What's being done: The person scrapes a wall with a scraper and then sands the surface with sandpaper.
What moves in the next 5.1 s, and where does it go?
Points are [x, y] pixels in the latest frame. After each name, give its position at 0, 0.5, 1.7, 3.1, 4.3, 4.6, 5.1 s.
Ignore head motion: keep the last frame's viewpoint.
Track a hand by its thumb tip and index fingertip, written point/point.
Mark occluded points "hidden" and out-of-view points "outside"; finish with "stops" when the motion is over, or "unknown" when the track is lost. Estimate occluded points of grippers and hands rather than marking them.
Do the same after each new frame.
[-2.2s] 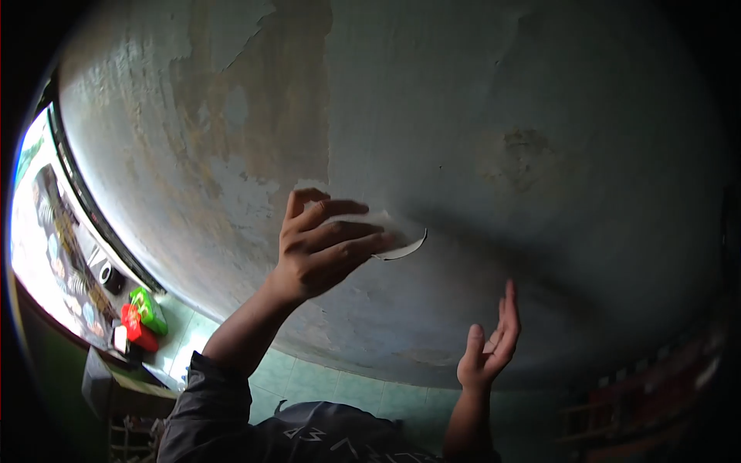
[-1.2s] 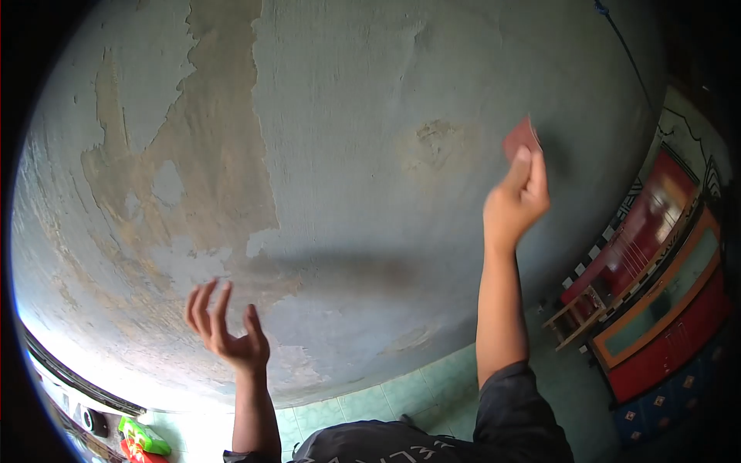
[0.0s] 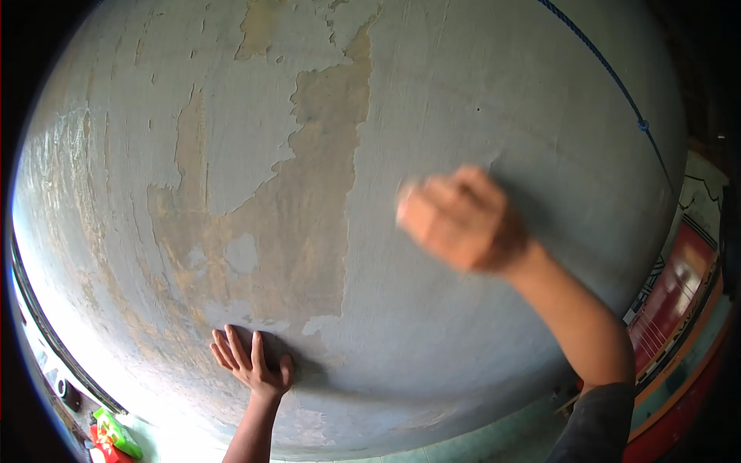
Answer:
folded piece of sandpaper: [409, 192] [480, 93] [531, 288] [580, 307] [504, 309] [527, 294] [547, 290]
left hand: [280, 355]/[253, 330] [282, 355]/[256, 330] [340, 386]/[316, 365] [484, 359]/[452, 353] [310, 378]/[273, 357] [312, 379]/[273, 358] [370, 374]/[327, 356]
right hand: [417, 217]/[416, 212] [471, 131]/[461, 124] [526, 303]/[526, 296] [574, 314]/[574, 313] [496, 322]/[495, 324] [515, 306]/[520, 307] [540, 303]/[543, 300]

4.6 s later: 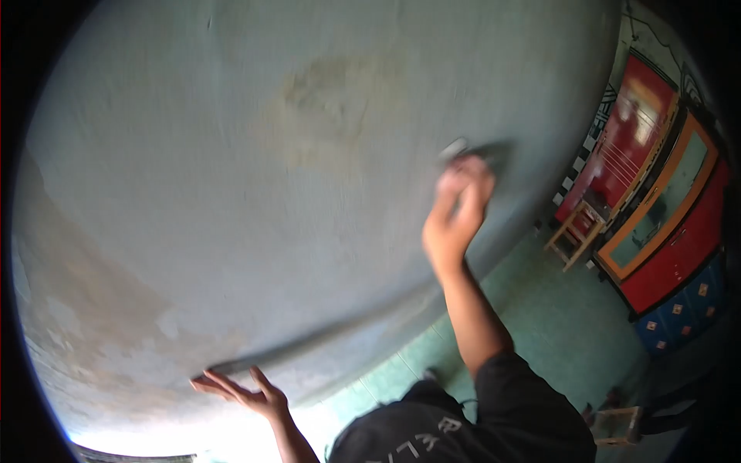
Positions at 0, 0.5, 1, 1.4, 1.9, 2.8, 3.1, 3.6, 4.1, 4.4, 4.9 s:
folded piece of sandpaper: [455, 155] [486, 139] [563, 79] [550, 64] [482, 73] outside outside [417, 22] [517, 2] [490, 44] [537, 5]
left hand: [251, 367]/[203, 371] [296, 339]/[241, 345] [404, 268]/[353, 273] [404, 262]/[367, 260] [340, 291]/[292, 291] [306, 323]/[252, 324] [309, 324]/[256, 321] [311, 323]/[257, 322] [313, 322]/[265, 323] [321, 311]/[269, 316] [433, 222]/[430, 181]
right hand: [443, 177]/[451, 177] [482, 160]/[484, 154] [552, 91]/[555, 88] [545, 79]/[546, 79] [492, 98]/[496, 95] outside outside [432, 47]/[437, 50] [518, 23]/[516, 17] [502, 75]/[498, 73] [543, 23]/[541, 21]

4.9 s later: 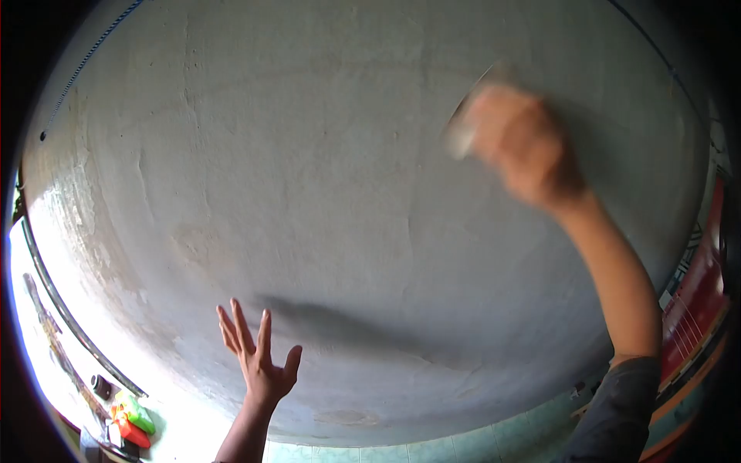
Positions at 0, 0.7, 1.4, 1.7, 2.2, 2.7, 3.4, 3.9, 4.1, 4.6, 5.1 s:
folded piece of sandpaper: [472, 113] [524, 149] [602, 101] [578, 143] [585, 149] [573, 135] [558, 218] [585, 276] [559, 287] [616, 277] [614, 274]
left hand: [295, 343]/[270, 311] [355, 346]/[327, 304] [359, 342]/[322, 306] [362, 340]/[327, 310] [353, 342]/[310, 314] [338, 337]/[294, 309] [353, 340]/[309, 305] [352, 339]/[308, 311] [354, 335]/[307, 311] [478, 328]/[445, 303] [544, 320]/[522, 298]
right hand: [484, 143]/[479, 140] [537, 178]/[533, 175] [602, 122]/[601, 117] [583, 165]/[581, 162] [585, 168]/[585, 167] [569, 160]/[569, 154] [567, 227]/[564, 225] [575, 290]/[576, 286] [558, 303]/[558, 301] [607, 287]/[610, 285] [614, 282]/[617, 284]

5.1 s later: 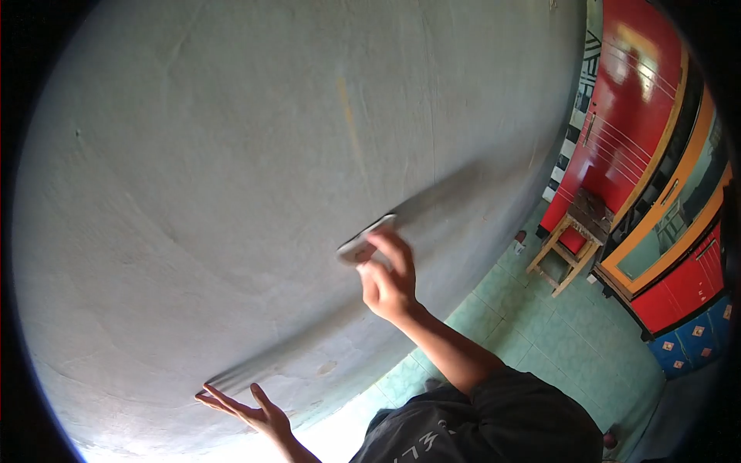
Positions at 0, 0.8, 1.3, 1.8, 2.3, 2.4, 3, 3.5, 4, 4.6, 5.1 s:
folded piece of sandpaper: [364, 242] [381, 205] [224, 294] [218, 316] [311, 228] [209, 326] [477, 138] [405, 176] [410, 149] [262, 245] [181, 356]
left hand: [250, 383]/[204, 385] [246, 382]/[198, 386] [200, 408]/[166, 413] [198, 405]/[166, 414] [201, 415]/[158, 422] [203, 423]/[154, 429] [235, 394]/[185, 400] [249, 368]/[203, 382] [198, 391]/[167, 401] [175, 410]/[144, 417] [178, 416]/[146, 421]
right hand: [370, 255]/[374, 260] [378, 232]/[382, 236] [234, 306]/[237, 311] [232, 333]/[229, 337] [301, 271]/[297, 277] [234, 339]/[223, 340] [471, 150]/[465, 151] [409, 195]/[409, 197] [406, 174]/[409, 181] [263, 285]/[252, 274] [198, 341]/[185, 340]

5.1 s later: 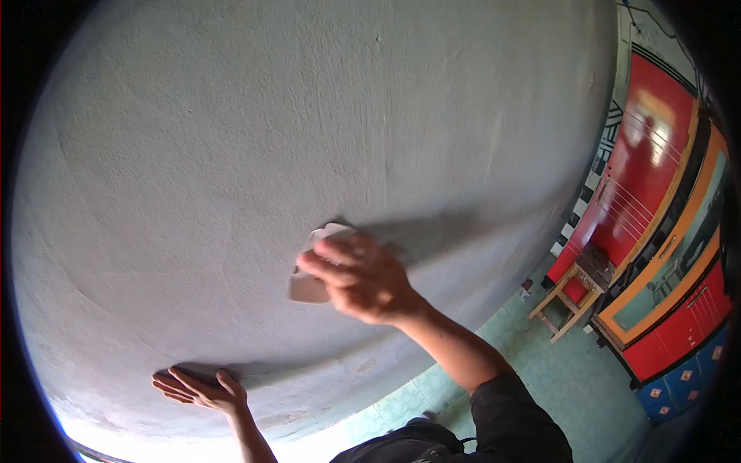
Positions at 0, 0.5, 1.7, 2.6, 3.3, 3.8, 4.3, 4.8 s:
folded piece of sandpaper: [318, 266] [450, 148] outside hidden [268, 319] [460, 252] [436, 224] [446, 147]
left hand: [219, 370]/[167, 369] [220, 367]/[169, 366] [239, 369]/[178, 365] [225, 372]/[173, 362] [225, 367]/[171, 364] [223, 356]/[169, 362] [221, 357]/[168, 359] [165, 354]/[117, 351]
right hand: [351, 251]/[342, 244] [432, 179]/[437, 161] outside unknown

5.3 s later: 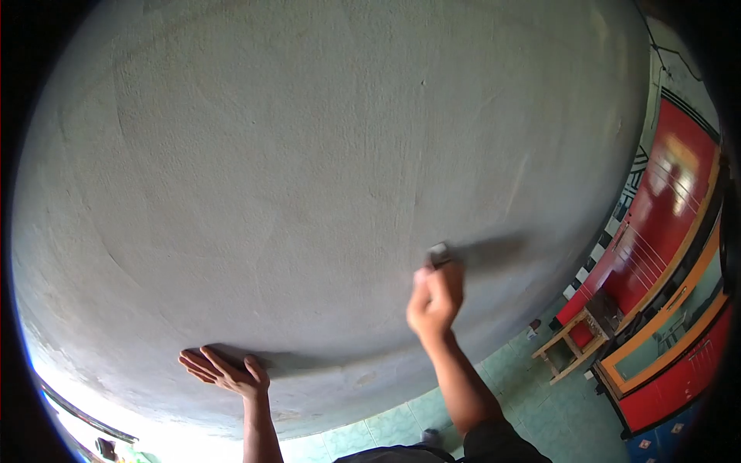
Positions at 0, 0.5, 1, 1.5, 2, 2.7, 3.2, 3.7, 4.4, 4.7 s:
folded piece of sandpaper: [438, 257] [421, 269] [486, 229] [458, 226] [551, 140] [518, 184] [501, 175] [532, 185] [548, 139] [501, 118]
left hand: [247, 356]/[200, 347] [249, 357]/[203, 346] [248, 356]/[202, 347] [246, 357]/[205, 348] [335, 329]/[296, 318] [342, 330]/[304, 313] [253, 331]/[204, 325] [236, 345]/[185, 336] stops
right hand: [419, 272]/[422, 281] [410, 282]/[412, 292] [473, 241]/[471, 252] [446, 243]/[450, 250] [541, 153]/[540, 163] [512, 194]/[511, 197] [494, 192]/[492, 201] [505, 200]/[505, 201] [526, 144]/[522, 152] [483, 136]/[482, 147]

